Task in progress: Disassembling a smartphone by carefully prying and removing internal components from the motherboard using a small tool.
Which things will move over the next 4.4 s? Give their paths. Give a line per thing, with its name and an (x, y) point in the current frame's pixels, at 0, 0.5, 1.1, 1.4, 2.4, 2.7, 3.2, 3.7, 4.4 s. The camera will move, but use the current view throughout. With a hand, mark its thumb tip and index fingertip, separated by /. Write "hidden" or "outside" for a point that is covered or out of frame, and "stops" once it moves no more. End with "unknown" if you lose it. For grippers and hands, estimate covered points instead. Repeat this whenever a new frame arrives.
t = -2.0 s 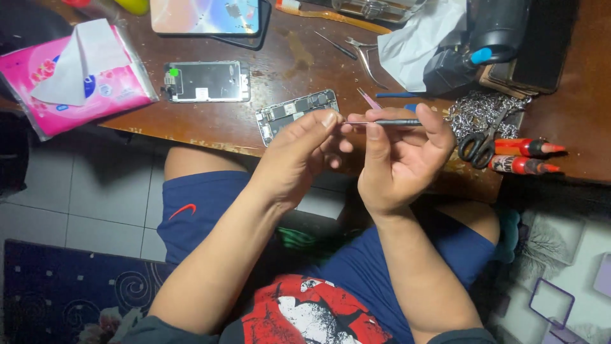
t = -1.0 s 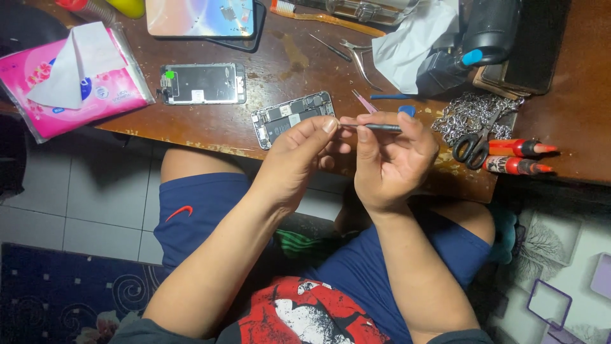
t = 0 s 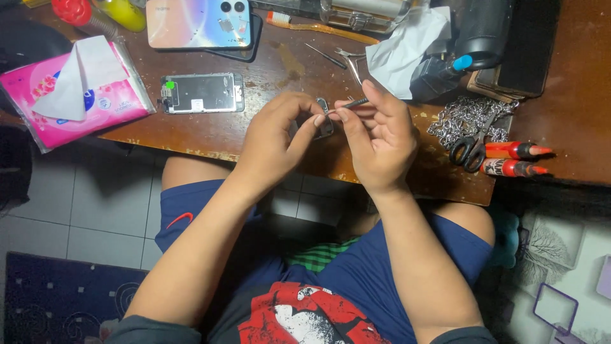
small black precision screwdriver: (350, 105) (336, 100) (333, 101) (334, 101) (334, 100) (347, 126) stops
pink tweezers: (362, 110) (362, 110) (362, 110) (362, 110) (362, 110) (362, 110) (371, 110) (366, 118) (359, 130)
left hand: (322, 117)/(322, 114) (312, 116)/(315, 110) (310, 117)/(319, 107) (317, 130)/(318, 107) (317, 137)/(315, 106) (246, 224)/(260, 186) (307, 232)/(307, 217) (305, 213)/(299, 214) (321, 149)/(312, 105)
right hand: (344, 112)/(366, 85) (334, 102)/(340, 82) (328, 105)/(335, 87) (329, 106)/(336, 90) (332, 104)/(338, 88) (354, 136)/(350, 125) (372, 113)/(379, 107) unknown

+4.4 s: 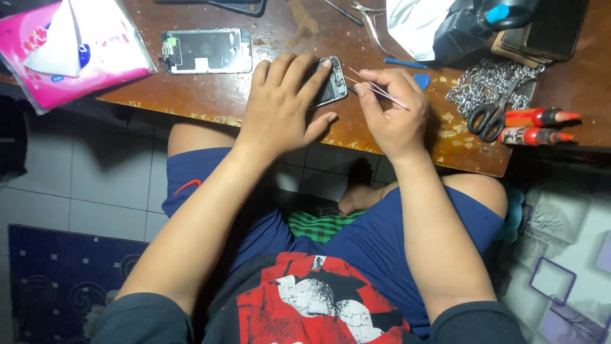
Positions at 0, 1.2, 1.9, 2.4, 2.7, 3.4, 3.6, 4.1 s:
pink tweezers: (379, 90) (358, 100) (363, 92) (373, 94) (366, 93) (362, 94) (363, 98) (350, 106)
left hand: (335, 113)/(326, 63) (325, 107)/(323, 64) (327, 108)/(323, 63) (323, 98)/(316, 79) (320, 95)/(316, 83) (319, 94)/(310, 91) (318, 91)/(304, 89) (313, 89)/(299, 94)
right hand: (361, 85)/(364, 74) (344, 88)/(342, 86) (348, 83)/(349, 82) (351, 88)/(350, 84) (345, 88)/(345, 85) (342, 90)/(343, 88) (346, 94)/(345, 89) (334, 103)/(335, 97)

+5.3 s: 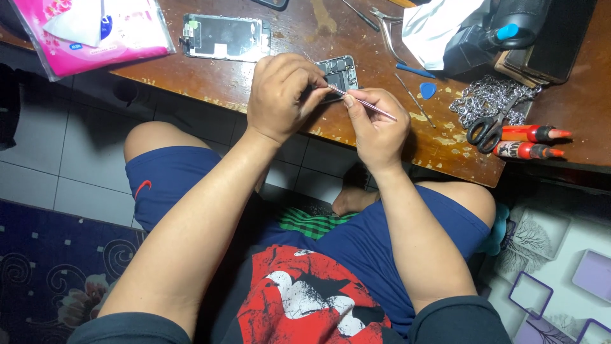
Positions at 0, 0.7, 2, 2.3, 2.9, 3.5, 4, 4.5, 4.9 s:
pink tweezers: (364, 102) (363, 104) (373, 97) (369, 100) (364, 100) (365, 102) (378, 90) stops
left hand: (333, 85)/(317, 87) (332, 83)/(317, 87) (336, 101)/(339, 60) stops
right hand: (349, 97)/(349, 94) (348, 97)/(349, 96) (361, 84)/(361, 83) (358, 86)/(358, 83) (356, 85)/(354, 83) (355, 87)/(353, 83) (365, 80)/(368, 82) (366, 78)/(368, 79) (361, 76)/(363, 78)

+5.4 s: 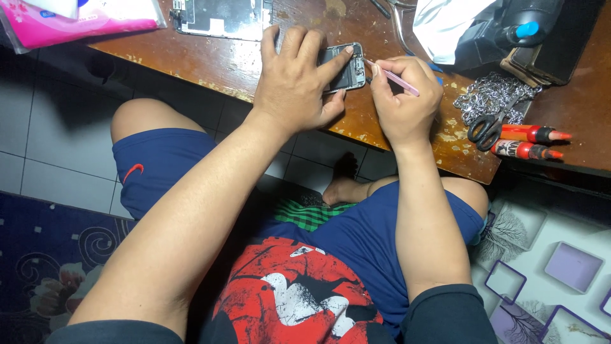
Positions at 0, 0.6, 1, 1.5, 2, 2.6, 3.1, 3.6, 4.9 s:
pink tweezers: (392, 77) (389, 78) (398, 74) (408, 68) (397, 74) (388, 86) (390, 84) (390, 82) (383, 83)
right hand: (379, 66)/(378, 68) (374, 67)/(376, 69) (384, 62)/(384, 65) (389, 58)/(390, 57) (379, 64)/(381, 62) (374, 73)/(374, 72) (376, 71)/(376, 70) (375, 67)/(374, 69) (366, 67)/(366, 67)

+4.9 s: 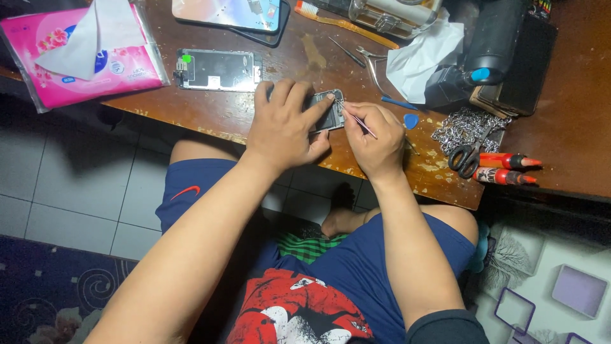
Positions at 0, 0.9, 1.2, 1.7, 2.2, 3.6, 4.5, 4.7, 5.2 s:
pink tweezers: (361, 122) (371, 119) (369, 117) (366, 117) (365, 117) (366, 118) (404, 114) (389, 108) (375, 109)
right hand: (345, 109)/(345, 109) (358, 108)/(356, 106) (356, 107)/(354, 105) (352, 106)/(349, 106) (351, 109)/(348, 105) (352, 109)/(349, 105) (384, 108)/(389, 92) (382, 118)/(393, 95) (361, 132)/(369, 130)

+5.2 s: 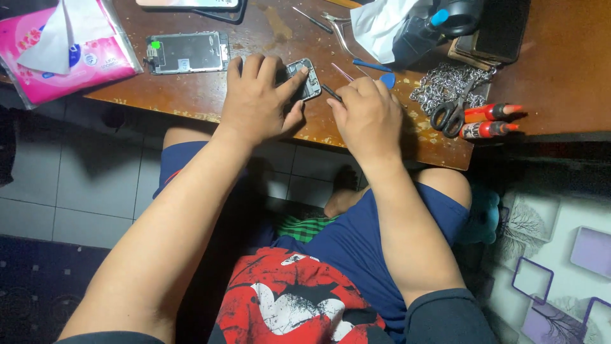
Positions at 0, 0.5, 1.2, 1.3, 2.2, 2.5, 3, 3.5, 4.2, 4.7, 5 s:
small black precision screwdriver: (333, 94) (342, 59) (320, 58) (319, 58) (318, 58) (315, 59) (310, 66) (316, 65) stops
left hand: (299, 104)/(303, 69) (298, 104)/(298, 71) (296, 101)/(294, 68) stops
right hand: (334, 100)/(341, 97) (336, 69)/(349, 43) (315, 57)/(325, 42) (315, 56)/(325, 42) (313, 60)/(320, 45) (310, 60)/(313, 48) (303, 60)/(308, 56) (306, 52)/(332, 51) (312, 57)/(329, 49) stops

